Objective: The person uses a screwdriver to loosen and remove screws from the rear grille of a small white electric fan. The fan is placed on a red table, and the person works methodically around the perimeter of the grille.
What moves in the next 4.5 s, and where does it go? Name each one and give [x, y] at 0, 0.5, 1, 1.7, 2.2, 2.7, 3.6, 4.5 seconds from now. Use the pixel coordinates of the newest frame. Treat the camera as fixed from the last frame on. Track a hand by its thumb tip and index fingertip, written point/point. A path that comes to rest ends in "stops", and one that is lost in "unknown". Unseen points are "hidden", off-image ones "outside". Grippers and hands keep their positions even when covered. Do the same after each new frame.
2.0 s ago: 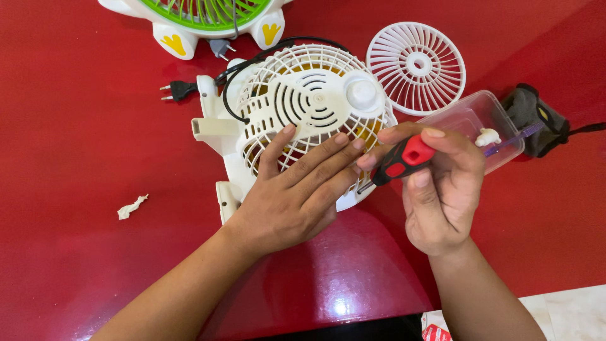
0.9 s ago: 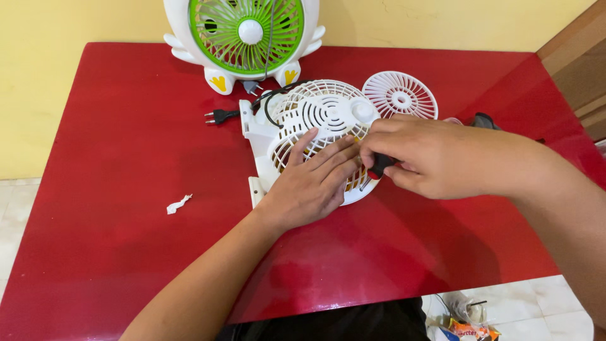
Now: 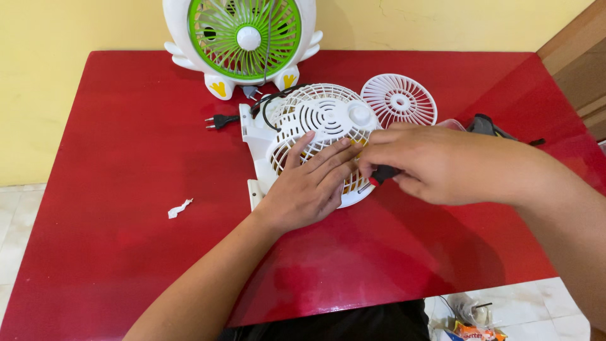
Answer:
red and black screwdriver: [383, 173] [383, 171] [390, 168] [379, 165] [391, 155] [390, 160] [395, 160] [390, 162]
left hand: [340, 181]/[354, 162] [338, 181]/[354, 161] [339, 181]/[355, 162] [337, 179]/[353, 162] [333, 186]/[348, 165] [329, 176]/[347, 165] [332, 175]/[348, 165] [327, 176]/[346, 165]
right hand: [384, 187]/[358, 174] [378, 185]/[357, 166] [391, 182]/[368, 163] [374, 188]/[368, 163] [393, 173]/[408, 137] [381, 179]/[411, 140] [394, 177]/[419, 143] [383, 177]/[412, 146]

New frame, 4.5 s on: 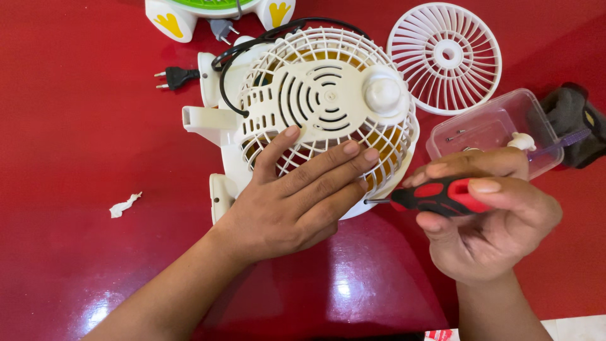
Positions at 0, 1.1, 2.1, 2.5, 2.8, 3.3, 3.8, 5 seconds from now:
right hand: [418, 217]/[482, 178] [447, 236]/[458, 188] [455, 212]/[471, 171] [457, 211]/[479, 164] [464, 216]/[468, 175] [442, 222]/[482, 179] [419, 209]/[471, 182] [441, 205]/[492, 174]

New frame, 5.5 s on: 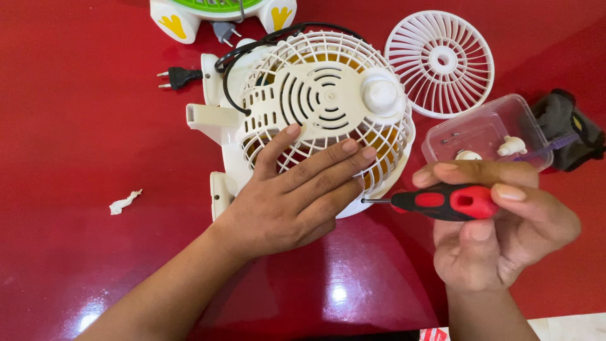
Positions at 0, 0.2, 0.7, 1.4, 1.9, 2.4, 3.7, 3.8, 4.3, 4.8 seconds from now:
red and black screwdriver: [440, 202] [433, 204] [423, 217] [401, 193] [434, 187] [412, 194] [406, 170] [407, 184] [426, 190] [451, 203]
small white fan with yellow blades: [313, 121] [313, 122] [324, 131] [327, 171] [328, 149] [324, 137] [331, 119] [340, 121] [350, 132] [365, 130]
left hand: [326, 185]/[356, 179] [327, 186]/[354, 180] [319, 193]/[360, 180] [392, 220]/[451, 91] [416, 222]/[497, 75] [422, 242]/[496, 66] [403, 219]/[422, 161] [401, 225]/[471, 132] [433, 228]/[506, 102] [400, 222]/[426, 168]
right hand: [474, 224]/[486, 190] [456, 233]/[469, 192] [417, 233]/[461, 195] [425, 212]/[421, 185] [407, 207]/[414, 182] [409, 217]/[408, 184] [413, 199]/[413, 163] [432, 201]/[419, 170] [435, 202]/[427, 171] [461, 205]/[448, 188]

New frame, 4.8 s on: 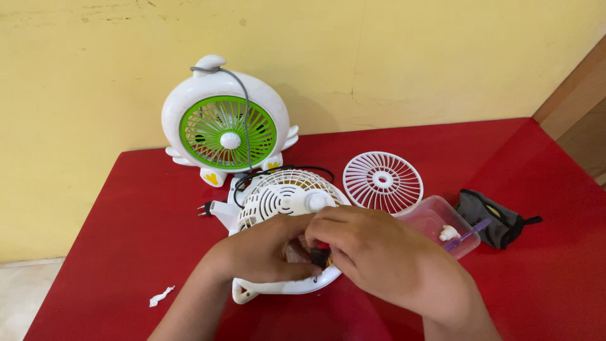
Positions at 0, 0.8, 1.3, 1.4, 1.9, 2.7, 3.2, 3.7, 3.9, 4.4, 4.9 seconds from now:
red and black screwdriver: [320, 254] [321, 248] [311, 242] [315, 236] [315, 254] [311, 239] [315, 241] [305, 256] [308, 244] [309, 246] [311, 256]
small white fan with yellow blades: [287, 220] [280, 222] [278, 222] [277, 222] [276, 222] [273, 221] [270, 223] [266, 223] [269, 223] [273, 221] [278, 226]
left hand: [315, 276]/[331, 241] [327, 272]/[332, 226] [323, 269]/[321, 242] [334, 264]/[323, 242] [333, 275]/[326, 255] [321, 267]/[312, 248] [315, 273]/[323, 244] [304, 272]/[315, 240] [311, 274]/[317, 242] [318, 273]/[315, 246] [296, 265]/[296, 242]
right hand: [328, 256]/[315, 245] [323, 257]/[320, 241] [310, 255]/[324, 235] [307, 251]/[321, 229] [310, 254]/[314, 239] [302, 255]/[304, 237] [303, 252]/[313, 233] [314, 254]/[305, 244] [304, 252]/[308, 236] [316, 261]/[317, 241] [320, 268]/[307, 243]

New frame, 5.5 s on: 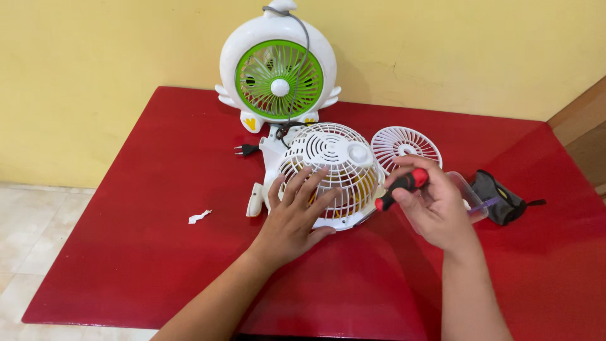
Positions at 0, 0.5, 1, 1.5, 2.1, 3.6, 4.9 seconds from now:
red and black screwdriver: [401, 188] [389, 199] [364, 212] [363, 214] [361, 214] [370, 210] [320, 247]
left hand: [331, 232]/[336, 193] [325, 215]/[327, 176] [328, 209]/[313, 167] [330, 233]/[336, 177] [324, 235]/[337, 175] [285, 231]/[263, 209] unknown
right hand: [396, 191]/[396, 161] [369, 200]/[375, 190] [353, 212]/[362, 210] [351, 210]/[359, 206] [347, 212]/[357, 208] [353, 202]/[362, 206] [307, 251]/[301, 226]

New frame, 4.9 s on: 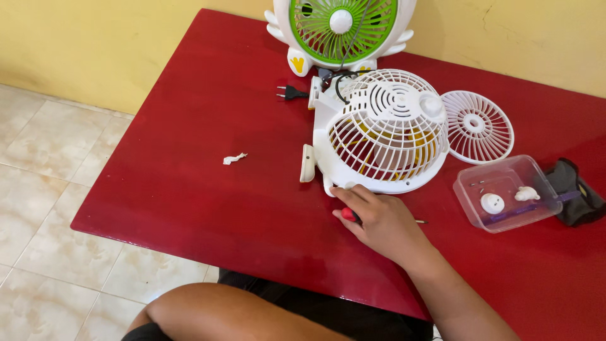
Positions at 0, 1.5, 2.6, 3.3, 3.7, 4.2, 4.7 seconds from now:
red and black screwdriver: [352, 216] [362, 215] [378, 197] [381, 197] [384, 192] [378, 191] [374, 192]
small white fan with yellow blades: [378, 133] [383, 132] [390, 129] [392, 126] [393, 122] [390, 120] [388, 121]
right hand: [338, 217]/[335, 191] [342, 207]/[344, 187] [363, 197]/[367, 177] [364, 195]/[368, 179] [366, 186]/[377, 172] [361, 177]/[374, 172] [357, 183]/[370, 177]

